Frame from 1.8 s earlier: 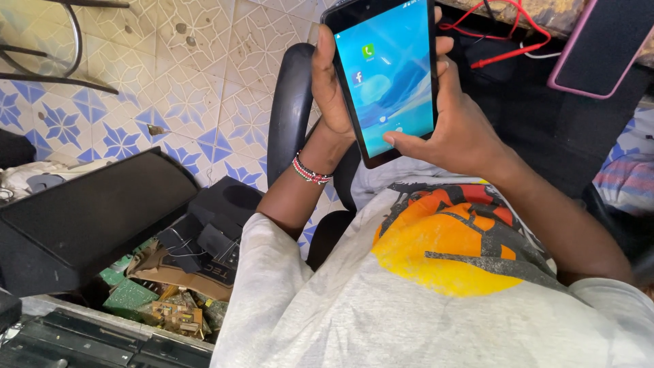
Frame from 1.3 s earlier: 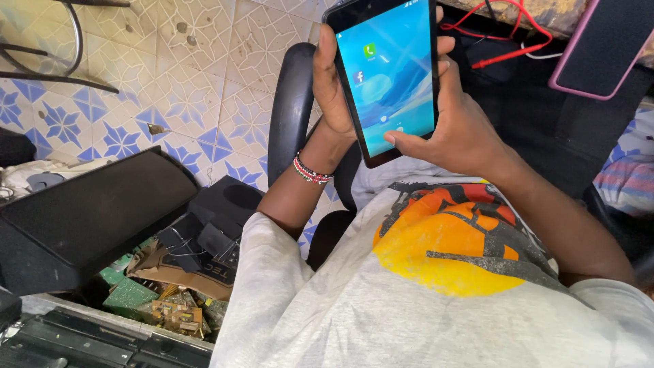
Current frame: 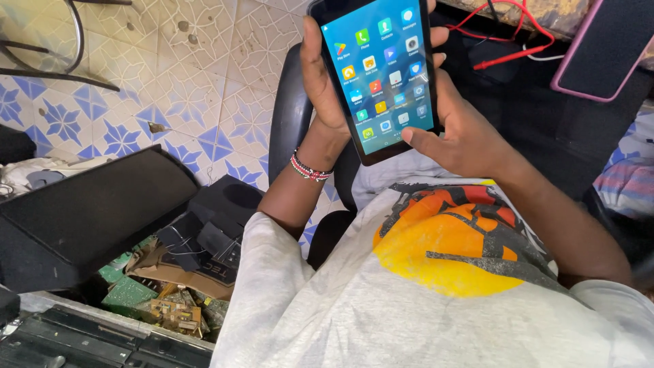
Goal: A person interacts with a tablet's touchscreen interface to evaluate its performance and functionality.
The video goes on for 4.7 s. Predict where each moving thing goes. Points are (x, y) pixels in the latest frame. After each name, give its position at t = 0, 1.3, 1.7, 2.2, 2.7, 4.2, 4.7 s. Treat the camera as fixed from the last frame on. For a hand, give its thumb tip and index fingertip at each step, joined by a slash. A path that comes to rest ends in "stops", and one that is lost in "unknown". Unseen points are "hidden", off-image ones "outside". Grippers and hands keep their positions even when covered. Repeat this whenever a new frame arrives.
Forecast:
black touchscreen tablet: (378, 67) (382, 70) (394, 79) (408, 89) (412, 93) (405, 88) (413, 98)
left hand: (308, 27)/(377, 9) (317, 29)/(373, 33) (333, 35)/(394, 33) (355, 40)/(417, 39) (363, 41)/(424, 43) (348, 37)/(409, 27) (362, 45)/(435, 44)
right hand: (402, 130)/(408, 63) (403, 117)/(404, 74) (412, 103)/(419, 69) (428, 86)/(434, 51) (438, 78)/(440, 53) (451, 81)/(440, 53) (458, 72)/(446, 37)

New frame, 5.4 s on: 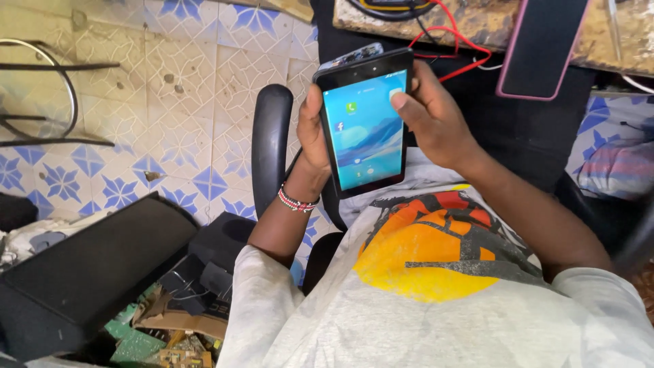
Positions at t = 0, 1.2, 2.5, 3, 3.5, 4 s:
black touchscreen tablet: (367, 124) (364, 124) (376, 131) stops
left hand: (314, 90)/(371, 74) (311, 88)/(369, 73) (331, 87)/(386, 77) (333, 89)/(382, 80) (339, 89)/(375, 85) (335, 88)/(381, 76)
right hand: (396, 95)/(400, 92) (378, 116)/(386, 90) (391, 109)/(409, 38) (372, 109)/(401, 40) (369, 107)/(400, 44) (378, 106)/(399, 43)

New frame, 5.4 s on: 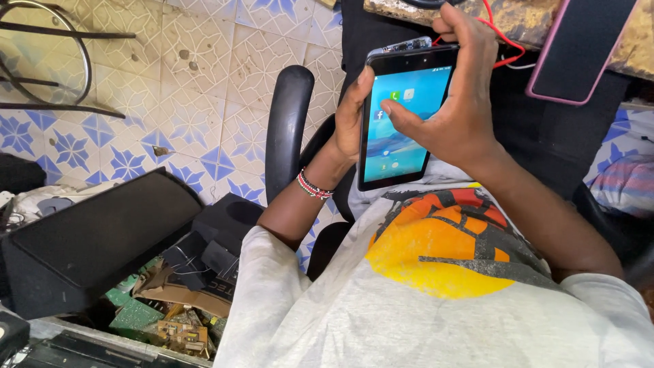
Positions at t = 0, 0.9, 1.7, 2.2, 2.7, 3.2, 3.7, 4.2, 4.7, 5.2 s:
black touchscreen tablet: (404, 119) (401, 118) (402, 120) (404, 120) (365, 90) (362, 86) (374, 97) (384, 102) stops
left hand: (368, 69)/(410, 58) (361, 66)/(412, 58) (364, 68)/(410, 57) (365, 69)/(415, 68) (303, 50)/(396, 33) (294, 47)/(395, 25) (316, 52)/(368, 42) (335, 55)/(382, 43) stops
right hand: (386, 96)/(446, 13) (406, 87)/(439, 22) (385, 96)/(436, 15) (409, 91)/(436, 18) (393, 150)/(389, 85) (385, 154)/(382, 84) (407, 122)/(437, 44) (371, 145)/(370, 80) stops

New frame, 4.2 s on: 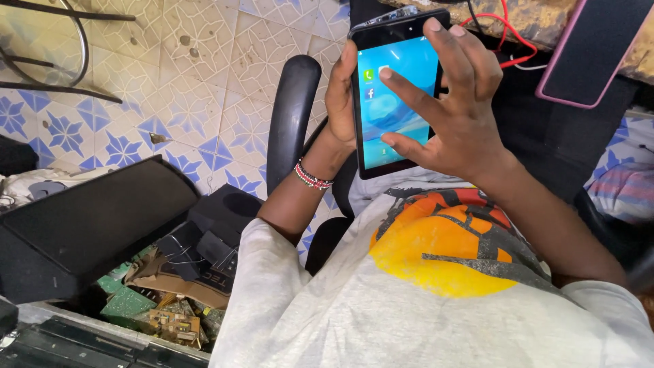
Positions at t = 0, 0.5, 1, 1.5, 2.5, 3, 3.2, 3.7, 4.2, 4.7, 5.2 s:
black touchscreen tablet: (396, 95) (398, 97) (399, 97) (399, 96) (399, 97) (415, 113) (416, 111) (416, 112) (404, 102) (388, 88) (389, 87)
left hand: (349, 44)/(398, 34) (351, 45)/(400, 35) (351, 46)/(401, 34) (352, 45)/(402, 38) (352, 45)/(403, 37) (379, 64)/(424, 58) (381, 66)/(410, 68) (383, 67)/(394, 82) (362, 50)/(419, 51) (333, 42)/(378, 34) (333, 42)/(386, 38)
right hand: (380, 139)/(384, 72) (380, 139)/(384, 73) (381, 139)/(385, 73) (380, 136)/(388, 72) (391, 126)/(402, 66) (412, 87)/(452, 35) (407, 87)/(453, 43) (408, 87)/(454, 42) (428, 90)/(456, 30) (399, 143)/(430, 44) (401, 136)/(431, 43)

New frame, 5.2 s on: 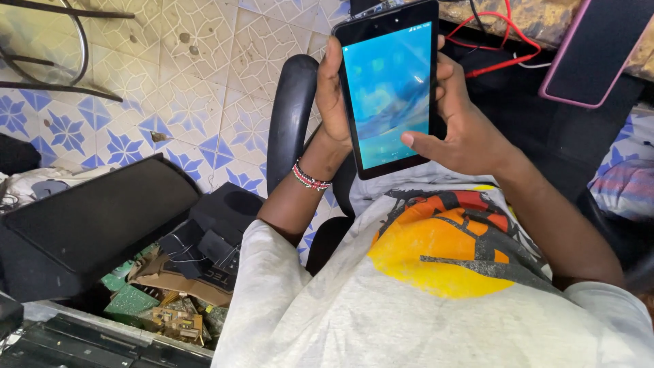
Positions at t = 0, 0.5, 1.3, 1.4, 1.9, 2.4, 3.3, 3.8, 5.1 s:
black touchscreen tablet: (389, 89) (401, 98) (409, 106) (409, 105) (414, 112) (391, 92) (378, 82) stops
left hand: (332, 44)/(386, 40) (353, 49)/(414, 51) (372, 54)/(419, 52) (371, 54)/(421, 51) (383, 59)/(431, 57) (340, 45)/(407, 45) (313, 34)/(420, 20) (313, 37)/(414, 19) (311, 33)/(422, 18)
right hand: (402, 138)/(432, 44) (403, 103)/(453, 24) (395, 104)/(458, 16) (392, 109)/(459, 14) (406, 84)/(460, 25) (412, 113)/(450, 29) (402, 149)/(394, 73) (399, 154)/(397, 72) (400, 133)/(404, 82)

